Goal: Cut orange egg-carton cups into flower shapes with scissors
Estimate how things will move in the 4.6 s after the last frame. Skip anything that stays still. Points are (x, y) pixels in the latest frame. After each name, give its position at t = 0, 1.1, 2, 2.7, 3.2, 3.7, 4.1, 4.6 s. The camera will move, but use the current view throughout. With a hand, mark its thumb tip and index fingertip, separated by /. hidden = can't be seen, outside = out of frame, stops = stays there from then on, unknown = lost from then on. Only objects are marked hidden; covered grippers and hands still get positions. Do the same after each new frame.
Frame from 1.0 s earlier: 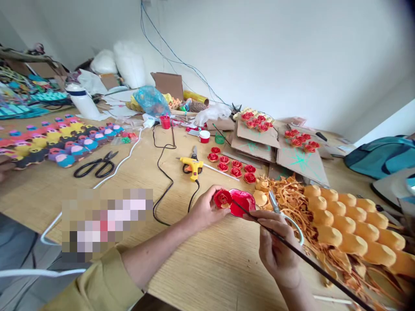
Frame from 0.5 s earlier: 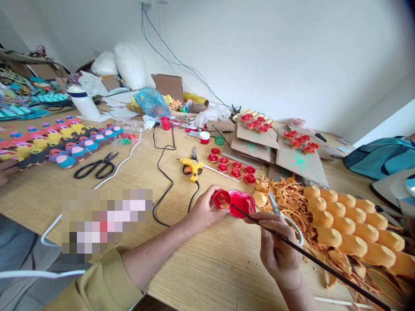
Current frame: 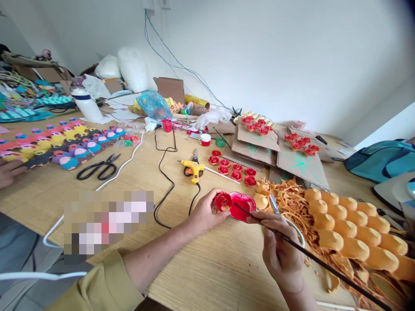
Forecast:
red egg-carton flower: (223, 202) (230, 207) (227, 205) (229, 206) (228, 207) (228, 205) (226, 204) (225, 202)
long dark paintbrush: (300, 249) (311, 230) (289, 213) (309, 211) (313, 228) (317, 232) (315, 235) (321, 240)
left hand: (231, 212)/(227, 197) (237, 220)/(237, 203) (237, 219)/(232, 200) (237, 223)/(233, 203) (237, 222)/(234, 204) (238, 219)/(233, 202) (237, 218)/(231, 200) (235, 215)/(230, 199)
right hand: (266, 231)/(263, 226) (281, 222)/(277, 218) (265, 216)/(262, 215) (281, 213)/(276, 212) (281, 220)/(275, 217) (284, 222)/(280, 219) (283, 222)/(279, 220) (282, 224)/(279, 222)

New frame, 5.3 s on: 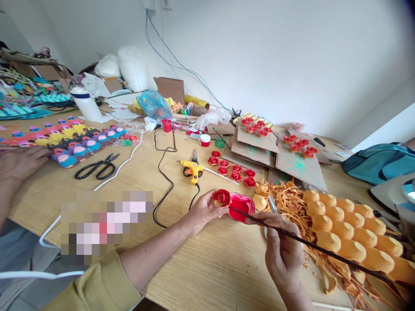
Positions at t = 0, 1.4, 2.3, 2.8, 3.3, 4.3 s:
red egg-carton flower: (221, 199) (226, 199) (225, 201) (225, 201) (225, 202) (226, 206)
long dark paintbrush: (311, 245) (313, 233) (297, 216) (286, 213) (312, 221) (299, 251)
left hand: (232, 210)/(226, 201) (232, 210)/(229, 197) (231, 212)/(229, 197) (232, 213)/(229, 196) (233, 216)/(229, 198) (235, 218)/(232, 200)
right hand: (273, 228)/(268, 228) (274, 220)/(273, 216) (266, 217)/(267, 214) (262, 217)/(262, 218) (274, 216)/(273, 215) (258, 231)/(253, 228)

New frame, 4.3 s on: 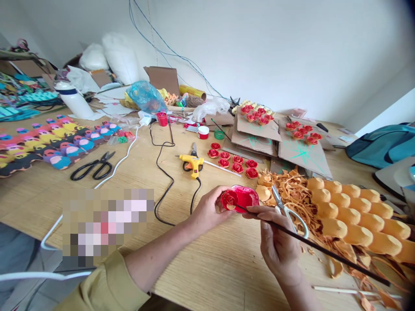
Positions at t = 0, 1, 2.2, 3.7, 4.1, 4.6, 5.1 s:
long dark paintbrush: (308, 243) (308, 247) (289, 208) (308, 259) (307, 252) (311, 255) (316, 249)
right hand: (263, 224)/(259, 221) (261, 228)/(256, 225) (267, 213)/(262, 212) (261, 232)/(255, 227) (261, 230)/(255, 228) (263, 232)/(256, 228) (268, 227)/(264, 223)

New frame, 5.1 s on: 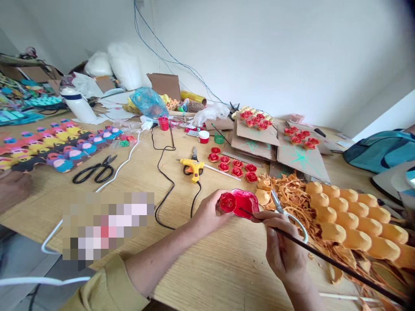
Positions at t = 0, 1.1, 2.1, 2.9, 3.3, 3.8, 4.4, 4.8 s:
long dark paintbrush: (314, 252) (286, 212) (317, 247) (317, 247) (316, 251) (303, 263) (305, 262) (315, 261)
right hand: (268, 230)/(263, 226) (266, 216)/(262, 217) (272, 227)/(269, 225) (271, 229)/(267, 227) (271, 228)/(267, 225) (264, 234)/(257, 230) (266, 234)/(258, 231) (267, 233)/(262, 230)

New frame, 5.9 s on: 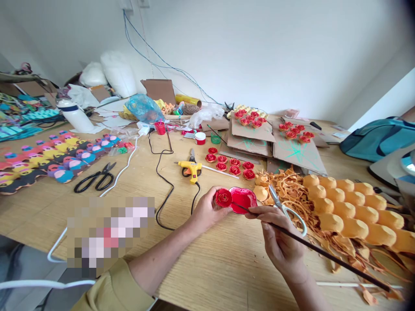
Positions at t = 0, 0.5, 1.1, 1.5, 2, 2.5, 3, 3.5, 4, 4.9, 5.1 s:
red egg-carton flower: (223, 198) (224, 196) (223, 196) (223, 196) (224, 197) (225, 198) (226, 199) (226, 199) (229, 204) (227, 201) (227, 201)
long dark paintbrush: (307, 244) (322, 230) (302, 211) (285, 206) (319, 217) (308, 233) (309, 232) (316, 237) (308, 237) (309, 238) (315, 238)
left hand: (235, 208)/(227, 194) (230, 207)/(228, 189) (231, 206)/(227, 191) (232, 204)/(228, 190) (233, 208)/(228, 194) (235, 209)/(228, 195) (236, 210)/(229, 196) (236, 210)/(230, 195) (240, 216)/(236, 198) (238, 212)/(234, 195) (238, 211)/(234, 195)
right hand: (265, 225)/(259, 223) (271, 217)/(268, 210) (273, 212)/(266, 208) (266, 213)/(261, 213) (279, 213)/(271, 209) (269, 221)/(262, 219) (271, 218)/(264, 216) (273, 221)/(268, 220) (268, 223)/(261, 220) (269, 223)/(262, 220) (271, 223)/(264, 220)

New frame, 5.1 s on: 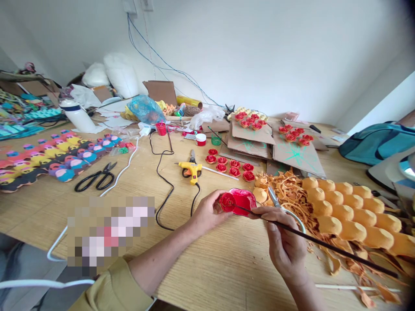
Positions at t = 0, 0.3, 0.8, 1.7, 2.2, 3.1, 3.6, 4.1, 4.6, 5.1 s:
red egg-carton flower: (227, 202) (226, 201) (221, 194) (216, 195) (215, 197) stops
long dark paintbrush: (313, 239) (320, 237) (317, 225) (315, 222) (313, 221) (321, 223) (308, 217) (325, 220) (328, 217) (322, 215)
left hand: (237, 212)/(233, 197) (234, 211)/(230, 196) (228, 204)/(223, 191) (218, 204)/(216, 192) (218, 209)/(215, 192) (215, 207)/(218, 184) (207, 186)/(211, 175) (205, 183)/(206, 172) (218, 212)/(218, 181) (215, 211)/(217, 183)
right hand: (270, 225)/(263, 221) (272, 223)/(265, 222) (278, 215)/(273, 210) (278, 215)/(273, 208) (277, 216)/(272, 208) (283, 215)/(278, 209) (282, 213)/(279, 207) (283, 210)/(280, 206) (291, 208)/(288, 204) (293, 210)/(290, 205)

